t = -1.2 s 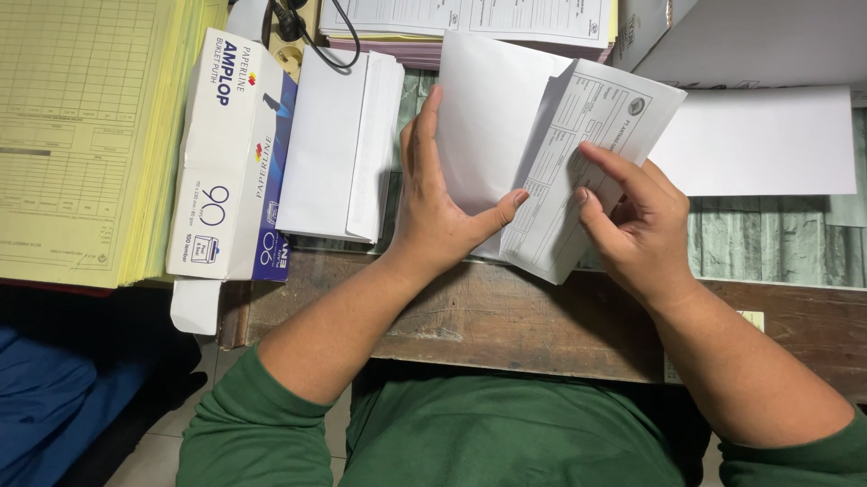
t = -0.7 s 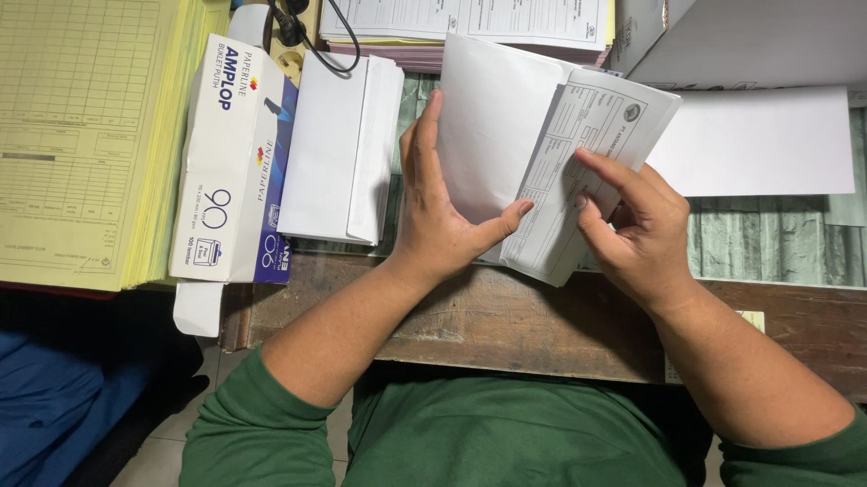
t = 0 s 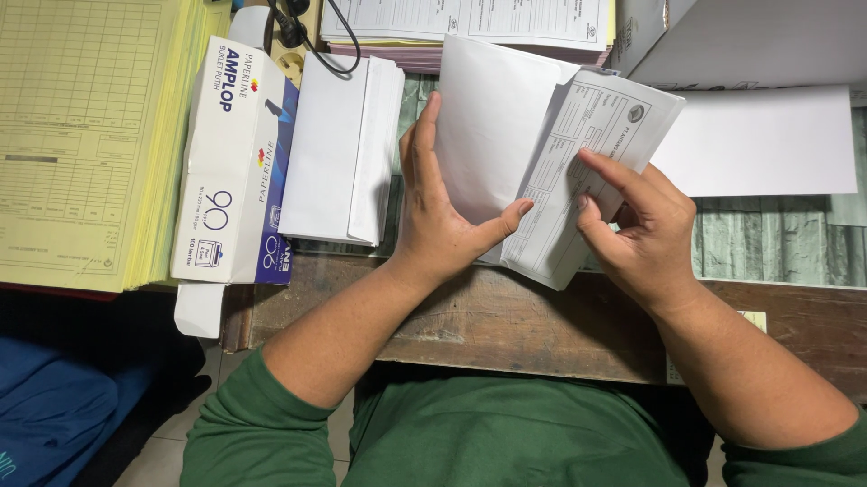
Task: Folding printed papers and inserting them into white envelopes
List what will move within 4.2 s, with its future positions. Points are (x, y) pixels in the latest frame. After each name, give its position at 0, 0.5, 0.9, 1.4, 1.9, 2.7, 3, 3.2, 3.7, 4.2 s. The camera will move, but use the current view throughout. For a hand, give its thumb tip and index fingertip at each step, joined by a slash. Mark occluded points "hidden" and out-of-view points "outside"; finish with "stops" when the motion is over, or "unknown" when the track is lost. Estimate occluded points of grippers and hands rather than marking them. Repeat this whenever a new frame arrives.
white envelope: (493, 149) (516, 159) (524, 173) (525, 182) (520, 184) (504, 187) (503, 186) (498, 194) (476, 160) (331, 154)
left hand: (531, 206)/(431, 102) (533, 216)/(446, 98) (484, 171)/(467, 102) (501, 177)/(477, 104) (513, 197)/(459, 96) (492, 182)/(463, 118) (487, 180)/(463, 122) (480, 184)/(458, 128) (490, 185)/(514, 193) (524, 302)/(533, 294)
right hand: (586, 197)/(588, 157) (581, 202)/(581, 163) (573, 194)/(609, 111) (564, 208)/(587, 138) (577, 193)/(593, 136) (562, 213)/(534, 181) (541, 215)/(539, 178) (549, 201)/(535, 187) (507, 146)/(515, 137) (365, 157)/(377, 157)

